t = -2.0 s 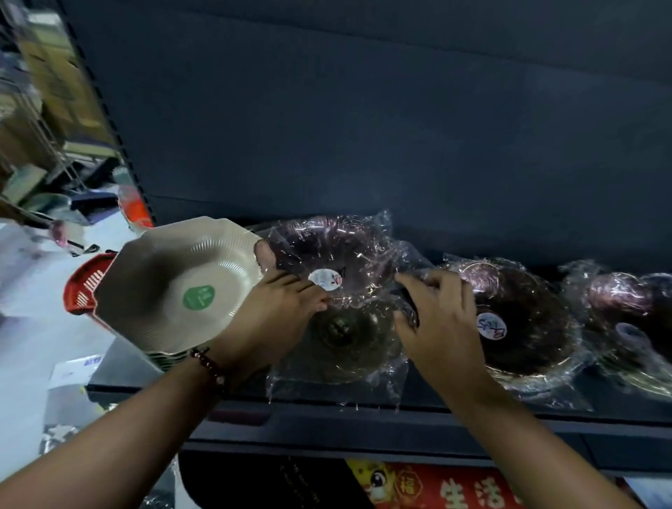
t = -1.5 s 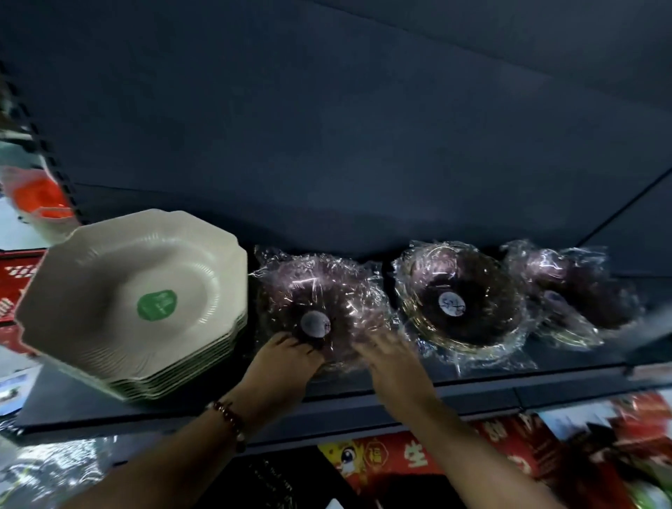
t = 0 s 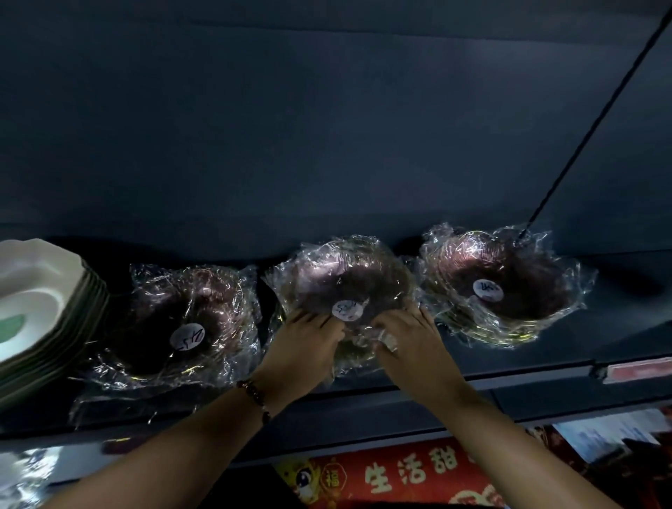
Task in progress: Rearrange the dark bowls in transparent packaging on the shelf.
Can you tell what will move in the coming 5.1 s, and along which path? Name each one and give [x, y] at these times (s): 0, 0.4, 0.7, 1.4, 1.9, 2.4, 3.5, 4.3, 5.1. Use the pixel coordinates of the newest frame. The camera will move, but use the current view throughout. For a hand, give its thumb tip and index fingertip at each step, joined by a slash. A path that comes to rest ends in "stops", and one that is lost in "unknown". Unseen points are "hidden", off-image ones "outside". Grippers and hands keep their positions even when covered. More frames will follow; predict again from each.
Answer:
pink bowl in clear wrap: [344, 289] [347, 307] [268, 285] [185, 316] [175, 315] [175, 315] [175, 315] [175, 315] hidden
pink bowl in clear wrap: [502, 281] [502, 281] [502, 281] [502, 281] [502, 281] [502, 281] [489, 283] [310, 308] [215, 306]
left hand: [338, 337]/[339, 336] [316, 309]/[320, 300] [217, 352]/[231, 337] [153, 399]/[158, 370] [231, 346]/[224, 305] [417, 330]/[412, 282] [496, 287]/[497, 281] [250, 351]/[211, 291] [141, 354]/[131, 320]
right hand: [377, 340]/[373, 322] [380, 320]/[353, 298] [299, 344]/[268, 332] [196, 372]/[189, 337] [257, 354]/[246, 296] [466, 336]/[475, 289] [546, 302]/[538, 295] [346, 345]/[346, 322] [220, 315]/[234, 289]

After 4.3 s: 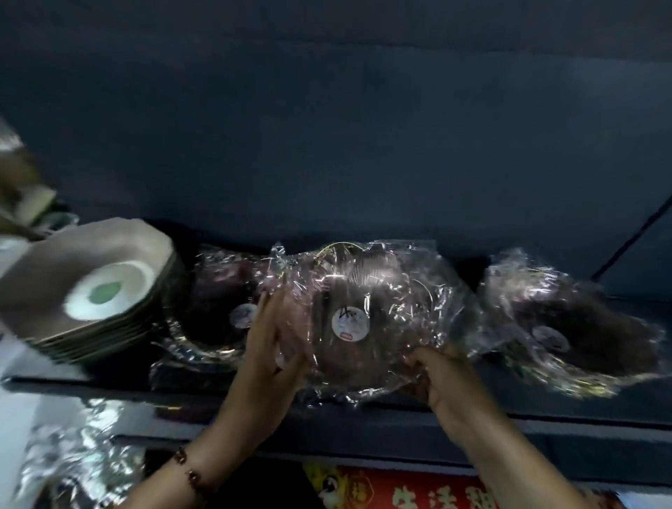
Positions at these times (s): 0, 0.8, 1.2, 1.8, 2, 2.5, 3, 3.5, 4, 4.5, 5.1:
pink bowl in clear wrap: [359, 315] [267, 299] [228, 297] [228, 297] [228, 297] [228, 297] [228, 297] [228, 297] hidden hidden hidden
pink bowl in clear wrap: [572, 327] [572, 327] [572, 327] [572, 327] [561, 324] [578, 324] [465, 310] [300, 306] [242, 295] [261, 297] [244, 296]
left hand: [316, 346]/[288, 284] [212, 333]/[206, 301] [391, 347]/[388, 305] [553, 366]/[548, 345] [555, 360]/[545, 350] [599, 325]/[520, 278] [431, 330]/[425, 318] [252, 313]/[244, 291] [169, 318]/[157, 303] [186, 336]/[178, 303] [326, 377]/[338, 334]
right hand: [406, 357]/[406, 334] [283, 308]/[297, 286] [427, 347]/[422, 314] [607, 393]/[601, 355] [614, 376]/[600, 373] [633, 385]/[625, 363] [575, 368]/[603, 330] [358, 318]/[368, 282] [284, 298]/[291, 268] [277, 320]/[290, 278] [386, 383]/[392, 341]

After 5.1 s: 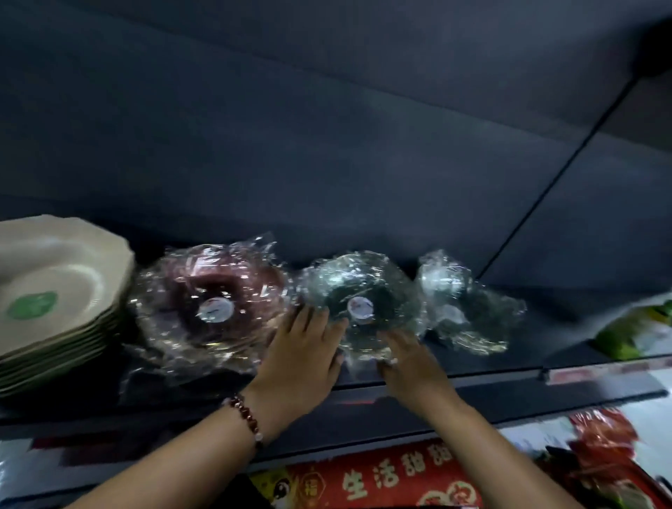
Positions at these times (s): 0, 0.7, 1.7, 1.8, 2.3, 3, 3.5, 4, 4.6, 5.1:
green bowl in clear wrap: [467, 306] [467, 306] [459, 278] [427, 277] [370, 297] [374, 301] stops
green bowl in clear wrap: hidden hidden [487, 311] [487, 311] [487, 311] [487, 311] [481, 312] [500, 322] [509, 321] [476, 305]
left hand: [340, 353]/[342, 318] [473, 344]/[472, 330] [469, 313]/[456, 311] [438, 314]/[431, 314] [363, 351]/[361, 351] [474, 356]/[472, 341] [498, 338]/[488, 338] [514, 347]/[510, 344] [545, 346]/[552, 342] [500, 326]/[437, 287]
right hand: [378, 356]/[376, 322] [509, 350]/[498, 329] [515, 332]/[501, 310] [489, 330]/[471, 310] [426, 331]/[399, 316] [509, 355]/[501, 327] [516, 347]/[510, 343] [549, 324]/[548, 313] [548, 334]/[536, 345] [508, 333]/[512, 328]

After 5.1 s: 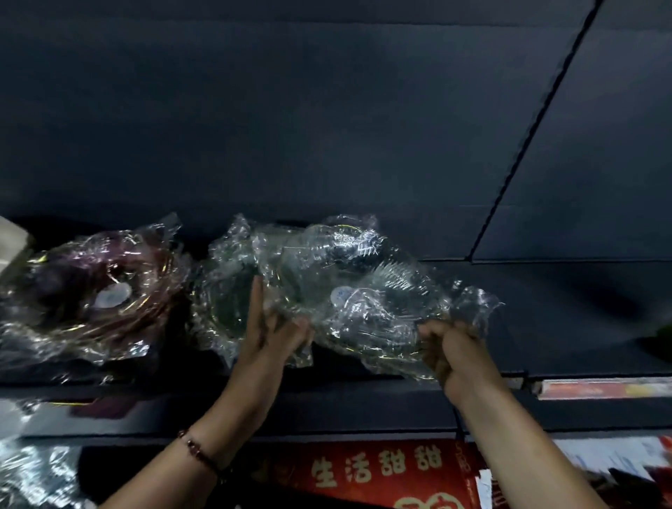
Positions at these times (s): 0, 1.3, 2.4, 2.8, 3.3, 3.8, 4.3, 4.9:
green bowl in clear wrap: [352, 294] [250, 278] [274, 284] [274, 284] [274, 284] hidden hidden hidden
green bowl in clear wrap: [462, 310] [462, 310] [413, 351] [432, 356] [315, 256] [270, 268] stops
left hand: [309, 329]/[266, 272] [224, 305]/[206, 267] [391, 386]/[379, 346] [385, 381]/[365, 332] [259, 287]/[262, 269] [225, 308]/[210, 300] [183, 413]/[182, 379] outside
right hand: [418, 331]/[423, 325] [318, 285]/[335, 256] [477, 378]/[478, 370] [512, 395]/[505, 377] [380, 252]/[376, 242] [319, 279]/[337, 251] [304, 348]/[319, 316] outside

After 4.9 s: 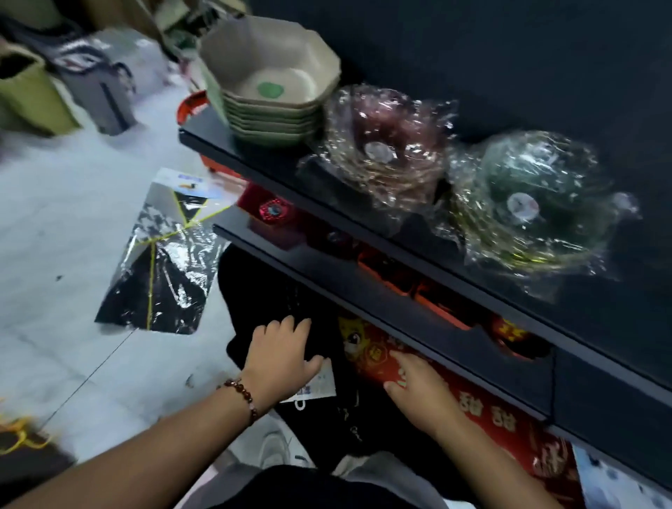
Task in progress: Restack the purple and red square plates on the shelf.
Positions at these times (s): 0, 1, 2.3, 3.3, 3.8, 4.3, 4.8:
translucent magenta square plate: [336, 239] [336, 239] [336, 239] [336, 239] [324, 243] [299, 248] [256, 206]
left hand: [323, 353]/[308, 313] [309, 329]/[299, 291] [265, 326]/[273, 304] [304, 269]/[310, 252] [302, 264]/[308, 248] [284, 253]/[287, 253] [239, 212]/[239, 206]
right hand: [385, 379]/[390, 347] [352, 341]/[353, 316] [282, 355]/[299, 338] [327, 272]/[336, 258] [327, 269]/[325, 265] [305, 274]/[304, 269] [261, 223]/[255, 214]

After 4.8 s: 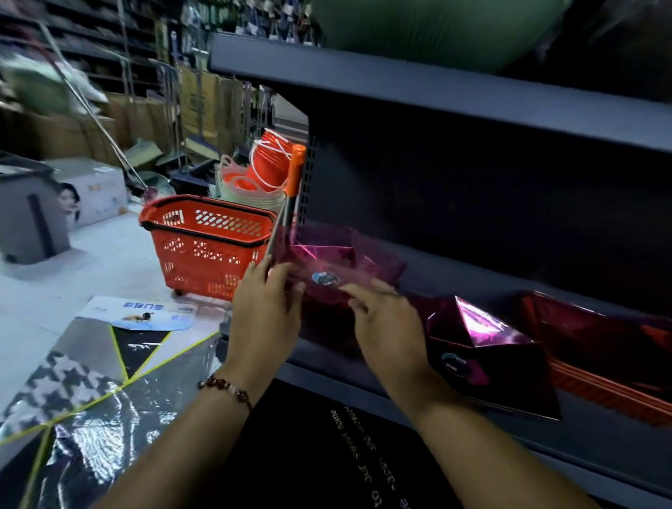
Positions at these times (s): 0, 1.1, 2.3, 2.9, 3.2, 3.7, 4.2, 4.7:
translucent magenta square plate: [338, 264] [348, 320] [348, 320] hidden hidden hidden hidden hidden
translucent magenta square plate: [478, 352] [478, 352] [500, 354] [330, 283] [321, 296] [328, 305] [322, 306] [322, 306]
translucent purple square plate: hidden hidden hidden [488, 371] [488, 371] [488, 371] [488, 371] [506, 388]
left hand: [297, 285]/[294, 274] [467, 414]/[467, 360] [490, 381]/[473, 316] [269, 289]/[256, 245] [268, 307]/[260, 272] [278, 306]/[265, 285] [465, 408]/[458, 355] [476, 424]/[480, 418]
right hand: [356, 298]/[338, 281] [543, 396]/[544, 382] [574, 398]/[570, 375] [372, 306]/[365, 309] [371, 323]/[362, 326] [377, 327]/[372, 311] [493, 440]/[482, 397] [571, 435]/[571, 406]

